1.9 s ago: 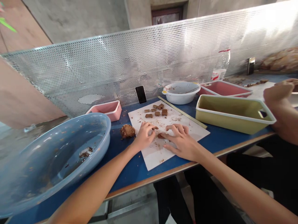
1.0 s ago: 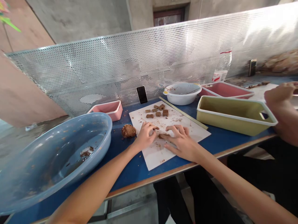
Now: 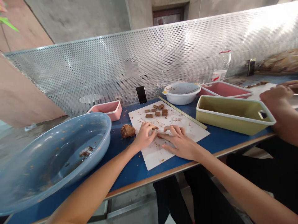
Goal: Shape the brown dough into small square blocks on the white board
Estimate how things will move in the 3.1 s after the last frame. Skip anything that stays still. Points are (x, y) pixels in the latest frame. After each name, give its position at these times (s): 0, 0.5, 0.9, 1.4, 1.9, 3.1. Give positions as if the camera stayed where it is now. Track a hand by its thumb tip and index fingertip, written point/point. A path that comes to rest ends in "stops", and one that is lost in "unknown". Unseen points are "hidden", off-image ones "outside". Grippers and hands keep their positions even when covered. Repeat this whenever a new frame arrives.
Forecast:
thin flat metal blade: (168, 142) (171, 143) (170, 144) (172, 142) (171, 144) (173, 135)
left hand: (155, 131)/(158, 130) (153, 132)/(158, 131) (151, 133)/(157, 130) (151, 133)/(157, 130) (151, 133)/(157, 130) (163, 139)/(162, 134)
right hand: (163, 145)/(158, 136) (165, 143)/(159, 136) (165, 143)/(159, 138) (165, 142)/(160, 134) (164, 143)/(159, 137) (169, 135)/(168, 131)

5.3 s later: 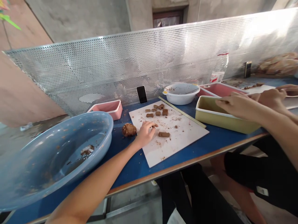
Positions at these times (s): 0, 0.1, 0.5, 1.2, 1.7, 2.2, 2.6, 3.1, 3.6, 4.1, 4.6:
thin flat metal blade: (211, 93) (209, 111) (171, 143) (173, 141) stops
right hand: (213, 97)/(217, 103) (202, 108)/(201, 110) (167, 143)/(161, 135) (165, 140)/(162, 136) (167, 140)/(163, 137) stops

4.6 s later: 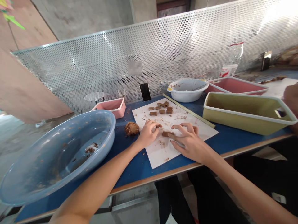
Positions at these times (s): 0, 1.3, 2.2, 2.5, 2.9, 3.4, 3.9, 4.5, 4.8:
thin flat metal blade: (178, 142) (177, 139) (179, 139) (175, 138) (175, 137) (178, 134) (180, 131) (181, 134) (180, 136)
right hand: (172, 139)/(168, 136) (171, 139)/(168, 134) (172, 137)/(167, 134) (169, 138)/(163, 134) (169, 137)/(163, 133) (172, 134)/(167, 131) (176, 130)/(171, 131) (175, 132)/(172, 133) (174, 134)/(169, 133)

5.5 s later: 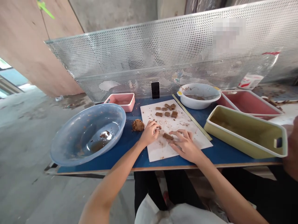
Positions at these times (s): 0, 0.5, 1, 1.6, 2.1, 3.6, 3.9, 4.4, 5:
thin flat metal blade: (176, 144) (177, 141) (177, 140) (180, 143) (179, 143) (176, 142) (176, 142) (172, 141) (174, 134)
right hand: (172, 143)/(169, 144) (172, 139)/(172, 138) (172, 139)/(172, 139) (174, 140)/(173, 145) (173, 140)/(175, 147) (172, 141)/(169, 139) (171, 142)/(167, 137) (170, 142)/(165, 136) (169, 141)/(164, 133)

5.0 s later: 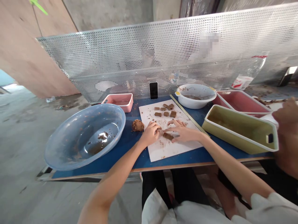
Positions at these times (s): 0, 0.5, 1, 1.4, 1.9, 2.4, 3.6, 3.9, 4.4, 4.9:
thin flat metal blade: (174, 134) (173, 134) (176, 138) (176, 139) (175, 140) (175, 141) (181, 147) stops
right hand: (170, 141)/(164, 133) (169, 141)/(164, 135) (170, 140)/(168, 135) (165, 137)/(168, 137) (166, 136)/(168, 137) (170, 138)/(172, 138) (177, 146)/(170, 140) stops

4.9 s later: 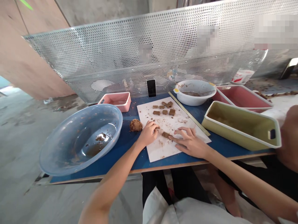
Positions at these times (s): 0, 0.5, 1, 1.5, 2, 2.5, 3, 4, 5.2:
right hand: (176, 144)/(169, 139) (177, 144)/(170, 139) (177, 145)/(168, 137) (174, 143)/(166, 136) (172, 143)/(164, 137) (172, 142)/(165, 136) (172, 142)/(165, 136) (172, 141)/(164, 133) (174, 140)/(170, 138)

